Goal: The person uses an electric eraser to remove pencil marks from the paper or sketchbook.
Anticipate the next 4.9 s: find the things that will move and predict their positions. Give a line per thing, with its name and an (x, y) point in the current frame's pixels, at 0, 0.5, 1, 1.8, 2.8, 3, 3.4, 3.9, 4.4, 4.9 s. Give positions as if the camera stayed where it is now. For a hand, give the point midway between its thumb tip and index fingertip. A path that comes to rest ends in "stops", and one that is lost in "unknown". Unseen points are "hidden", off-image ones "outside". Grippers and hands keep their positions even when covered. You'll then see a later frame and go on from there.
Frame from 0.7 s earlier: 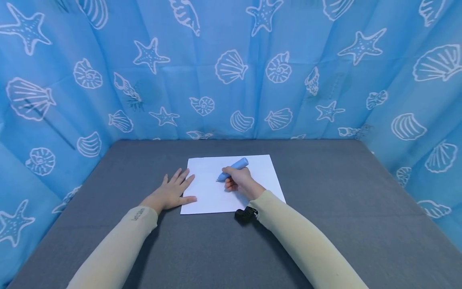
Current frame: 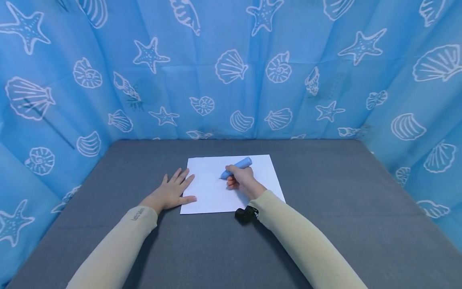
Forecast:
blue electric eraser: (236, 168) (244, 167) (249, 167) (244, 167) (234, 167) (240, 167) (234, 168) (238, 167) (236, 166) (233, 170)
right hand: (231, 172) (239, 169) (247, 169) (240, 170) (232, 172) (235, 171) (230, 171) (233, 172) (231, 172) (230, 174)

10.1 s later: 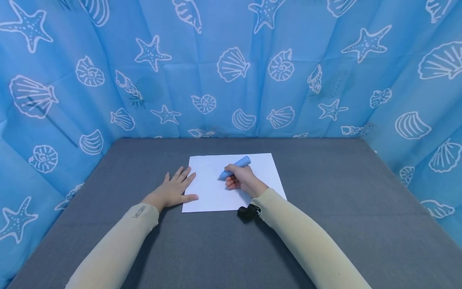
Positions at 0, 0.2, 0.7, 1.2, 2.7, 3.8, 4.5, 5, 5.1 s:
right hand: (230, 173) (230, 173) (233, 172) (234, 171) (232, 170) (231, 171) (234, 171) (237, 170) (238, 169)

